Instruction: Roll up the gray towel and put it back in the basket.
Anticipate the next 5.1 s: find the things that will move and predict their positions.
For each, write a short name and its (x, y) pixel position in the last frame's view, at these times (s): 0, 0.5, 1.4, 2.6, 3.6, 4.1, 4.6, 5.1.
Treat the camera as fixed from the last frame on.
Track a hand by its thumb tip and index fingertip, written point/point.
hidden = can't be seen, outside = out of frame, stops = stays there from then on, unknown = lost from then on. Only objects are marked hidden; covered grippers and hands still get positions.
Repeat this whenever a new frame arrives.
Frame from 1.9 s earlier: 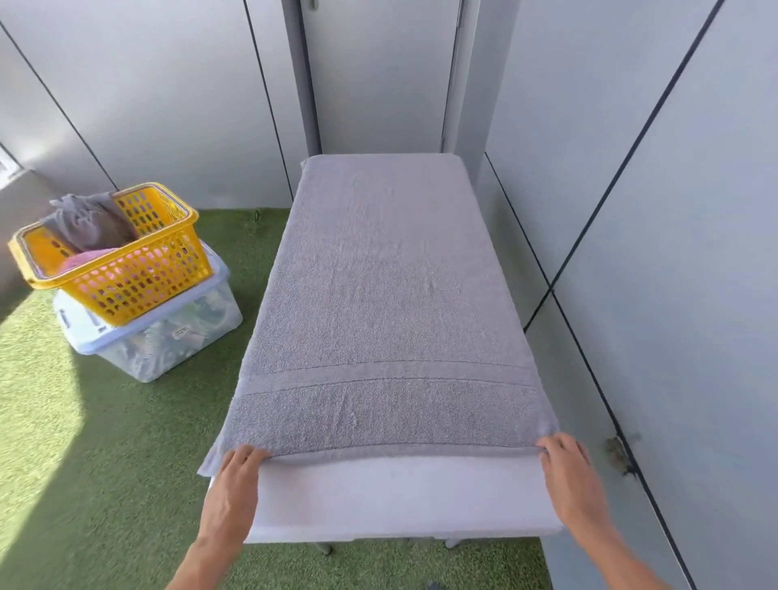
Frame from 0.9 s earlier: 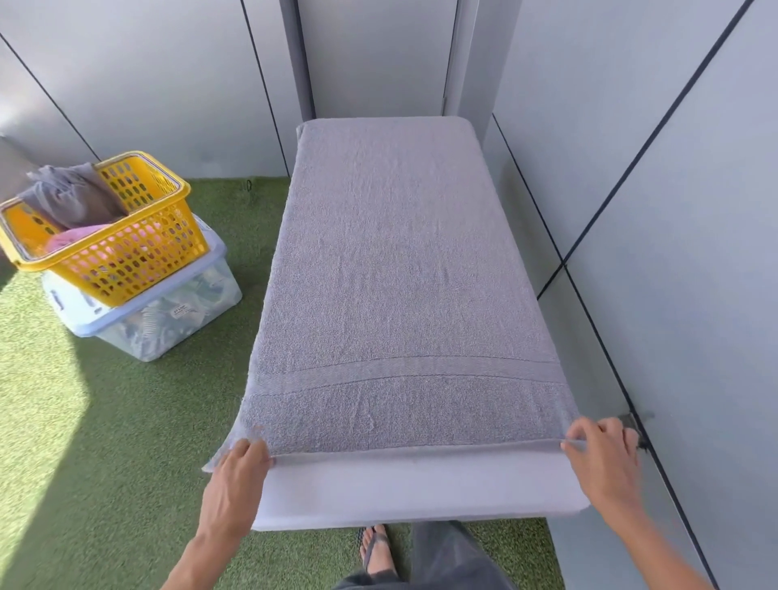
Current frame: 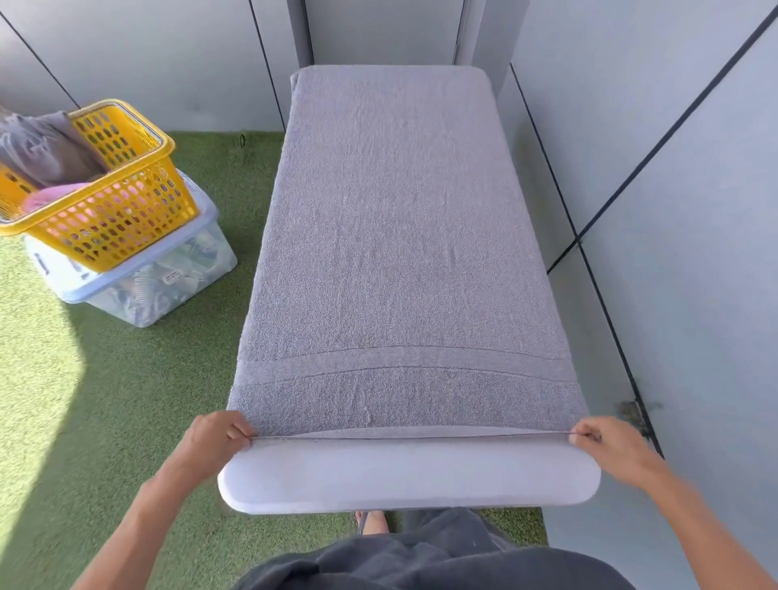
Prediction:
left hand: (242, 441)/(254, 437) (244, 469)/(245, 448) (237, 440)/(241, 432) (239, 453)/(244, 424) (238, 426)/(249, 410) (238, 408)/(243, 402) (244, 406)/(255, 395) (244, 402)/(252, 395)
right hand: (571, 442)/(575, 449) (567, 459)/(571, 437) (575, 436)/(570, 428) (565, 450)/(572, 425) (575, 426)/(569, 412) (571, 412)/(564, 408) (568, 412)/(564, 403) (563, 405)/(561, 396)

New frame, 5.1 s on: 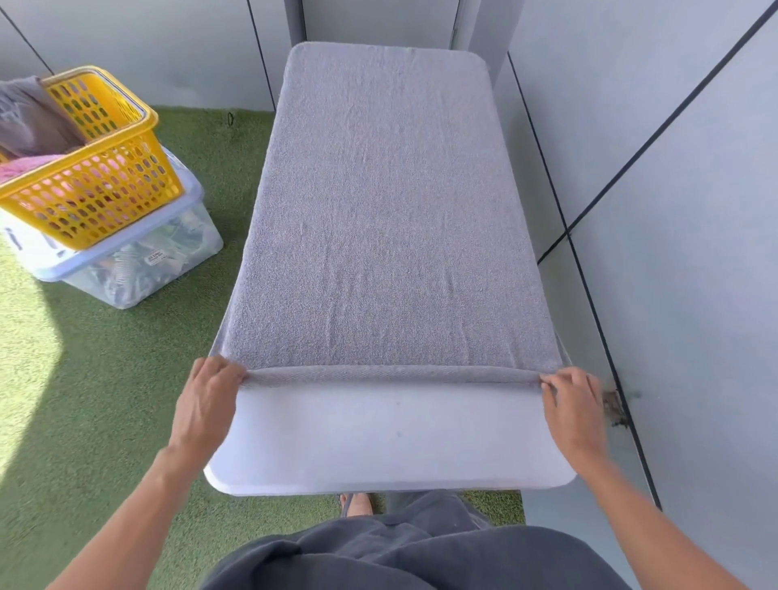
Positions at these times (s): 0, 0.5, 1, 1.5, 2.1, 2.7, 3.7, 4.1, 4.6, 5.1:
gray towel: (390, 217) (389, 219) (387, 219) (387, 221) (388, 216) (390, 219) (387, 218) (388, 230) (388, 226) (388, 233)
left hand: (230, 384)/(238, 377) (228, 392)/(241, 379) (240, 408)/(247, 382) (236, 385)/(249, 368) (241, 385)/(249, 368) (248, 390)/(254, 373) (264, 392)/(259, 364) (253, 392)/(263, 377) (263, 397)/(258, 367) (247, 376)/(261, 365)
right hand: (548, 392)/(547, 383) (552, 397)/(547, 397) (535, 412)/(545, 386) (548, 400)/(545, 398) (538, 394)/(541, 380) (528, 402)/(537, 379) (522, 404)/(531, 378) (534, 408)/(532, 397) (525, 405)/(531, 376) (535, 387)/(536, 379)

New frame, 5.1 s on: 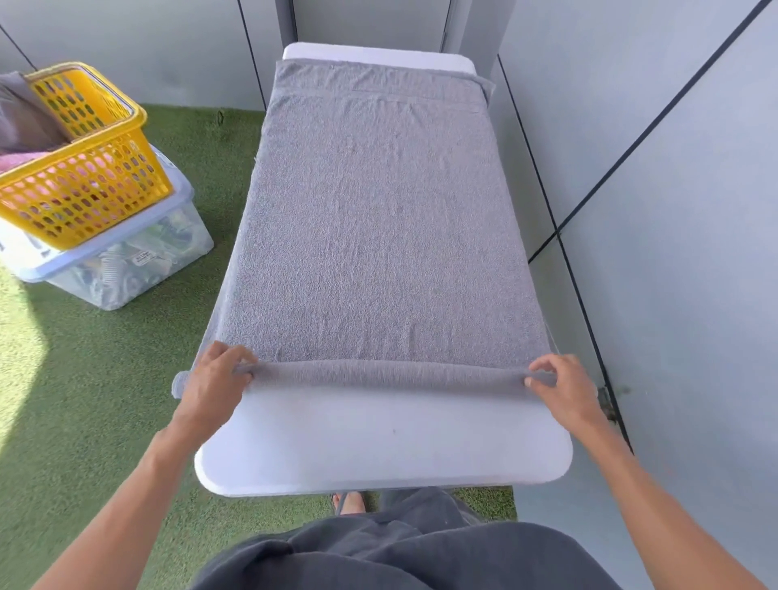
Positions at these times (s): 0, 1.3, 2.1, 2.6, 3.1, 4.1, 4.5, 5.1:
gray towel: (382, 231) (382, 231) (383, 234) (381, 240) (381, 249) (383, 256) stops
left hand: (240, 375)/(254, 364) (250, 387)/(251, 366) (253, 385)/(252, 362) (257, 375)/(259, 363) (250, 383)/(260, 370) (252, 376)/(256, 360) (259, 395)/(266, 367) (280, 388)/(269, 361)
right hand: (527, 384)/(529, 375) (522, 385)/(523, 367) (515, 386)/(517, 365) (513, 385)/(518, 366) (522, 394)/(517, 379) (524, 384)/(520, 375) (506, 408)/(514, 381) (492, 398)/(504, 369)

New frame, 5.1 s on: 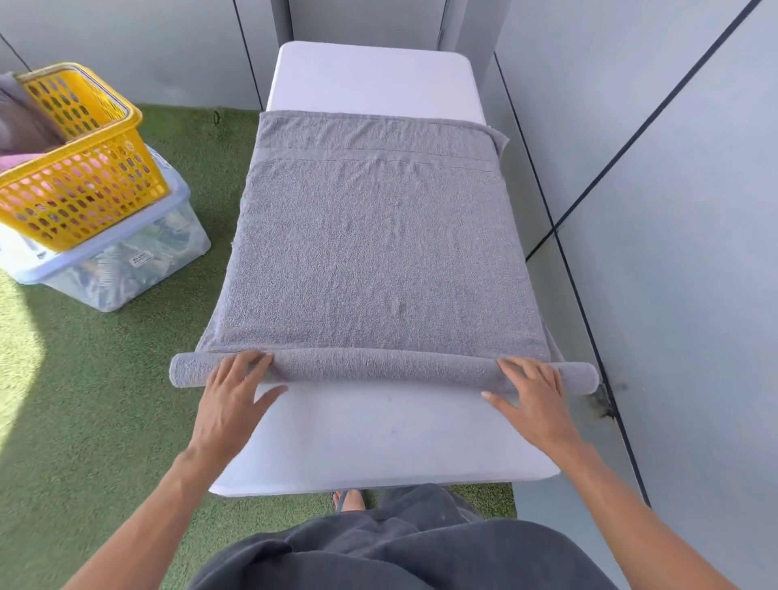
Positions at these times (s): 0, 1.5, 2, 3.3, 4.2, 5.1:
gray towel: (383, 255) (379, 260) (378, 278) (379, 278) (378, 299) (380, 299)
left hand: (277, 388)/(267, 360) (276, 382)/(267, 353) (250, 399)/(266, 374) (272, 392)/(270, 359) (261, 402)/(267, 373) (269, 371)/(274, 347)
right hand: (490, 395)/(501, 366) (503, 372)/(510, 359) (515, 397)/(510, 381) (500, 392)/(505, 363) (508, 397)/(505, 375) (501, 368)/(500, 348)

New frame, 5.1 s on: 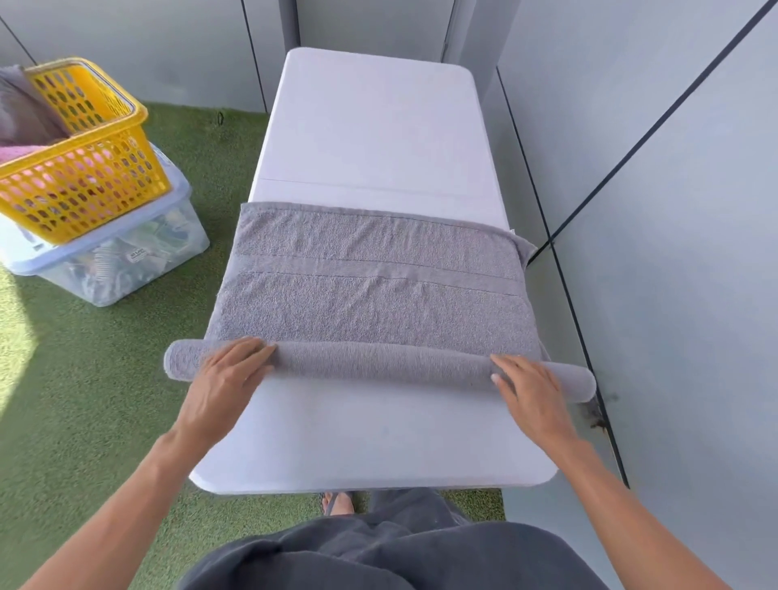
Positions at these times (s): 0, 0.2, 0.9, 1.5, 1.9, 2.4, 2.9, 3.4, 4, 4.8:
gray towel: (378, 302) (379, 304) (380, 316) (379, 326) (376, 346) (378, 342) (379, 345) (383, 351) (384, 356) (382, 367)
left hand: (265, 370)/(271, 345) (267, 397)/(270, 354) (272, 397)/(272, 353) (278, 395)/(277, 355) (268, 397)/(274, 368) (264, 398)/(274, 365) (284, 396)/(283, 359) (280, 360)/(284, 344) (276, 350)/(285, 331) (277, 393)/(275, 342)
right hand: (495, 374)/(494, 355) (481, 402)/(489, 365) (485, 395)/(489, 365) (475, 404)/(485, 367) (489, 411)/(488, 382) (484, 413)/(487, 382) (475, 405)/(483, 367) (487, 377)/(489, 354) (479, 370)/(484, 350) (481, 399)/(485, 357)

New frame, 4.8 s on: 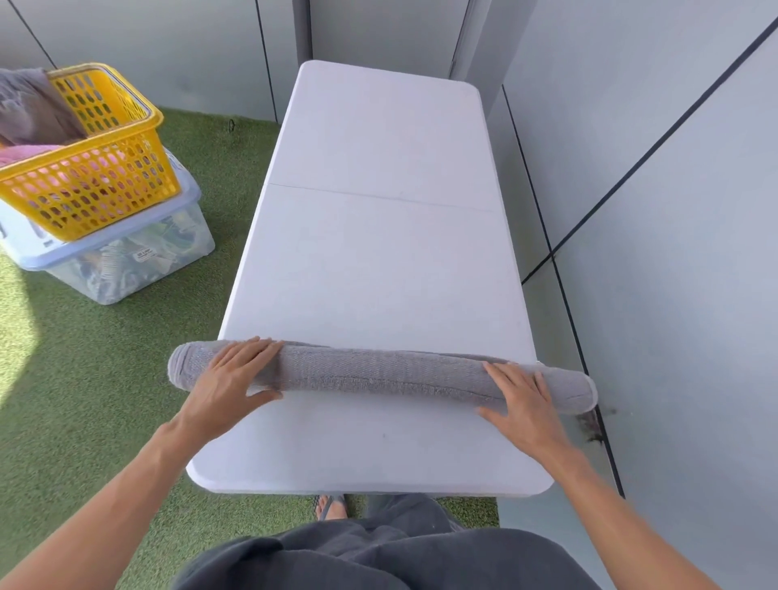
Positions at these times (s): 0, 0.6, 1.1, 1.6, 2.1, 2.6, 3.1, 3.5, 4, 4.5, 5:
gray towel: (383, 371) (382, 357) (382, 331) (407, 361) (418, 362) (390, 344) (151, 314) (13, 281) outside outside (5, 134)
left hand: (279, 393)/(279, 343) (273, 367)/(266, 337) (279, 363)/(264, 343) (409, 391)/(383, 403) (408, 387)/(401, 404) (371, 375)/(361, 391) (60, 388)/(49, 363) outside outside outside outside
right hand: (480, 407)/(485, 365) (499, 386)/(509, 359) (492, 378)/(507, 363) (427, 396)/(445, 359) (398, 432)/(456, 363) (383, 400)/(425, 350) (132, 362)/(196, 303) (2, 315)/(63, 253) outside/(26, 115) outside/(10, 97) outside/(26, 126)

